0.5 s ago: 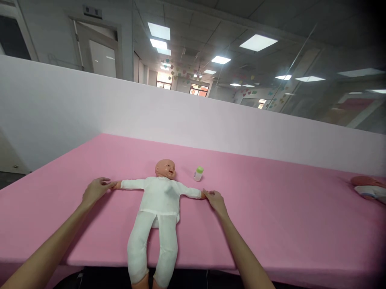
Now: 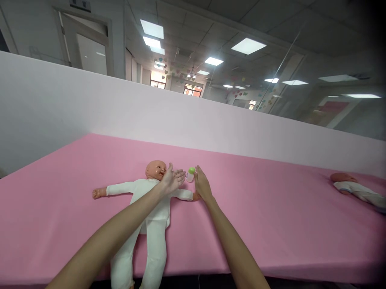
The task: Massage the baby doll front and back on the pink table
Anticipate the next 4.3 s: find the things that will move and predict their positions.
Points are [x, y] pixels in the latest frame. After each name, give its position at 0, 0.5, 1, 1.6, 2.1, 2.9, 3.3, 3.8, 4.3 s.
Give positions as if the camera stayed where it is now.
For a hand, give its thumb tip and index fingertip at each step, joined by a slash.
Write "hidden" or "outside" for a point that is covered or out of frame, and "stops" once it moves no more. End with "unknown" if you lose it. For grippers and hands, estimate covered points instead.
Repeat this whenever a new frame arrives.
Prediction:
left hand: [172, 163]/[185, 169] [177, 162]/[187, 168] [155, 166]/[161, 160] [131, 174]/[159, 167] [144, 186]/[142, 170] [136, 185]/[130, 171] [151, 194]/[147, 181] [133, 187]/[125, 175] [154, 193]/[151, 181]
right hand: [195, 171]/[194, 167] [189, 174]/[189, 168] [146, 177]/[153, 160] [147, 175]/[156, 157] [161, 182]/[170, 169] [176, 182]/[185, 173] [156, 194]/[160, 183] [178, 188]/[186, 180] [155, 195]/[158, 184]

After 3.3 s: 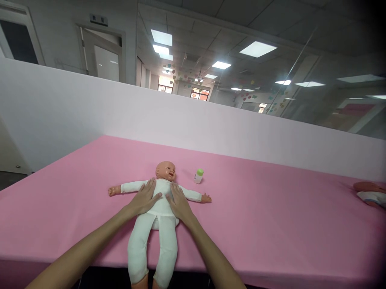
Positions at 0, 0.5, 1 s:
left hand: [162, 194]/[157, 182] [145, 187]/[138, 175] [165, 193]/[161, 182]
right hand: [166, 194]/[170, 184] [187, 190]/[195, 182] [165, 194]/[167, 185]

